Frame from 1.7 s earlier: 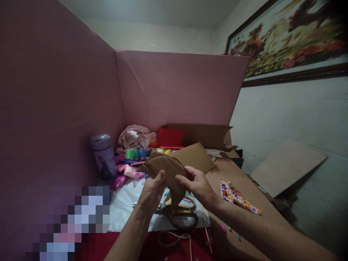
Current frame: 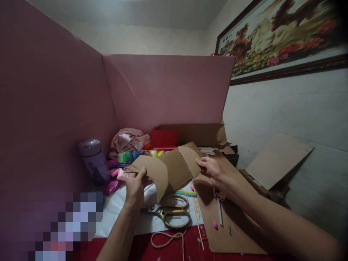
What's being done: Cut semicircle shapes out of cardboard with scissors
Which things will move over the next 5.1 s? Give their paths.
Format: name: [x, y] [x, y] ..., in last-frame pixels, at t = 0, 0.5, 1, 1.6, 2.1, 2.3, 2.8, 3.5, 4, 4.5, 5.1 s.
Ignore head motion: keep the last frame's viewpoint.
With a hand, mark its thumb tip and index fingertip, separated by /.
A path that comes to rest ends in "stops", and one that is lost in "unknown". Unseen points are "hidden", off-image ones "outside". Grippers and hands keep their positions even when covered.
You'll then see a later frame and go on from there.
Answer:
arch-shaped cardboard piece: [152, 169] [172, 167] [155, 143] [159, 154] [173, 160] [174, 160] [174, 164] [175, 165] [176, 167] [177, 168] [179, 170]
small cardboard semicircle: [191, 159] [200, 159] [202, 169] [178, 188] stops
rectangular cardboard sheet: [175, 167] [175, 167] [170, 129] [173, 135] [176, 141] [171, 139] [170, 141] [171, 146] [173, 150] stops
left hand: [147, 167]/[146, 166] [170, 162]/[167, 167] [150, 142]/[145, 145] [154, 155]/[152, 154] [158, 156]/[161, 153] [166, 158]/[165, 154] [163, 163]/[165, 161] [164, 165]/[167, 164] [167, 169]/[169, 166] [168, 172]/[167, 168] [166, 170]/[167, 166]
right hand: [197, 158]/[196, 155] [203, 161]/[206, 163] [205, 168]/[209, 169] [170, 159]/[165, 159] [189, 155]/[187, 156] [191, 154]/[189, 157] [193, 154]/[186, 163] [193, 163]/[190, 170] [191, 170]/[190, 170] [193, 164]/[187, 173] [194, 164]/[191, 174]

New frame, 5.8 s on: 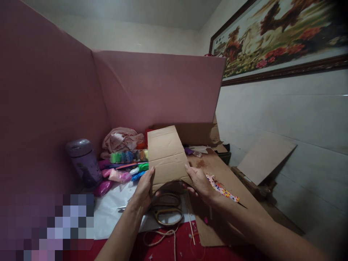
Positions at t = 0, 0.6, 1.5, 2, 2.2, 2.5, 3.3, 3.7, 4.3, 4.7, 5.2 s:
arch-shaped cardboard piece: [170, 172] [167, 168] [154, 166] [140, 159] [133, 161] [134, 161] [138, 161] [141, 162] [142, 163] [147, 163] [149, 164]
rectangular cardboard sheet: [166, 152] [164, 146] [156, 141] [139, 133] [131, 136] [134, 139] [139, 141] [141, 141] [142, 141] [152, 140] [158, 138]
gold-handled scissors: [160, 210] [160, 210] [160, 210] [160, 210] [156, 212] [162, 207] [183, 188] [179, 187] [180, 188] [185, 183] [188, 184]
left hand: [156, 168]/[158, 168] [159, 172]/[157, 165] [159, 170]/[166, 173] [148, 161]/[146, 158] [141, 161]/[139, 158] [140, 162]/[140, 158] [143, 164]/[140, 156] [146, 165]/[145, 159] [147, 166]/[144, 162] [153, 169]/[151, 166] [157, 171]/[156, 168]
right hand: [184, 165]/[183, 175] [174, 172]/[177, 174] [166, 172]/[167, 172] [172, 172]/[166, 180] [171, 215]/[163, 209] unknown

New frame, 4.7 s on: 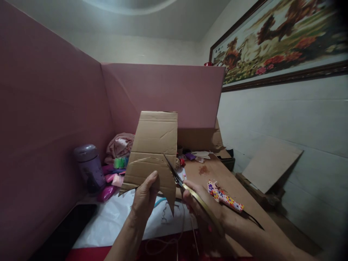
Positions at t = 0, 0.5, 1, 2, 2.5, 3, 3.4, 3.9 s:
arch-shaped cardboard piece: [151, 168] [152, 169] [156, 172] [156, 175] [155, 175] [156, 178] [158, 178] [159, 178]
rectangular cardboard sheet: [155, 145] [161, 143] [169, 145] [175, 146] [178, 148] [179, 153] [184, 155] [184, 159]
gold-handled scissors: [187, 188] [190, 189] [191, 188] [190, 184] [195, 182] [195, 183] [194, 188] [196, 187]
left hand: [156, 174]/[154, 171] [160, 176]/[159, 173] [161, 180]/[160, 179] [159, 183]/[159, 185] [158, 184]/[159, 186] [161, 188]/[158, 193] [164, 190]/[164, 190] [164, 190]/[161, 195]
right hand: [179, 192]/[184, 198] [182, 195]/[188, 198] [182, 195]/[192, 198] [181, 191]/[189, 197] [189, 179]/[191, 192] [188, 178]/[194, 191] [186, 192]/[190, 192] [188, 189]/[194, 195]

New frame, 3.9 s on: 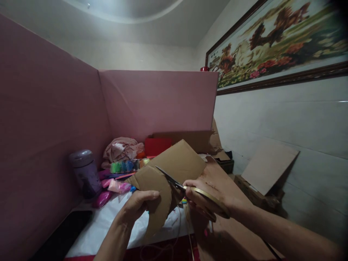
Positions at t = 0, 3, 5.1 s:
arch-shaped cardboard piece: [154, 183] [130, 177] [139, 176]
rectangular cardboard sheet: [178, 163] [162, 144] [185, 144]
gold-handled scissors: [189, 191] [160, 210] [160, 210]
left hand: [159, 195]/[156, 200] [132, 186]/[131, 182] [146, 178]/[144, 174]
right hand: [182, 194]/[188, 199] [170, 135]/[169, 133] unknown

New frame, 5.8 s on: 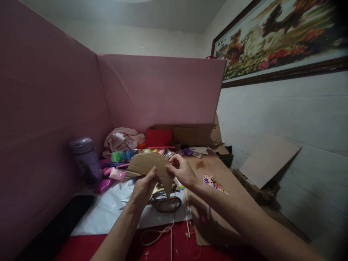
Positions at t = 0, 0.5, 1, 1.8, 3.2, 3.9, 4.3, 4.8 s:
arch-shaped cardboard piece: [152, 164] [126, 161] [124, 159] [119, 160] [119, 163] [126, 162] [129, 162] [139, 162]
small cardboard semicircle: [163, 179] [163, 179] [163, 179] [163, 179] [162, 178] [166, 166] [169, 161] [158, 163]
gold-handled scissors: [160, 199] [156, 196] [157, 189] [178, 170] [185, 166] hidden hidden hidden
left hand: [155, 167]/[154, 162] [131, 161]/[130, 157] [129, 161]/[127, 155] [123, 161]/[120, 155] [129, 163]/[125, 159] [132, 162]/[130, 160] [134, 162]/[132, 159] [151, 165]/[151, 163]
right hand: [167, 164]/[170, 163] [169, 202]/[160, 192] [171, 193]/[162, 183] [185, 170]/[183, 166] [164, 179]/[170, 174] [172, 165]/[174, 168] [176, 158]/[175, 161] [168, 160]/[169, 164]

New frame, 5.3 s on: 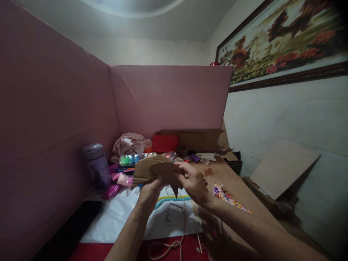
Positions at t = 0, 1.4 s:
arch-shaped cardboard piece: [147, 169] [186, 163]
small cardboard semicircle: [167, 173] [180, 168]
left hand: [162, 174]/[161, 168] [135, 170]/[134, 173]
right hand: [177, 174]/[173, 174] [194, 166]/[194, 167]

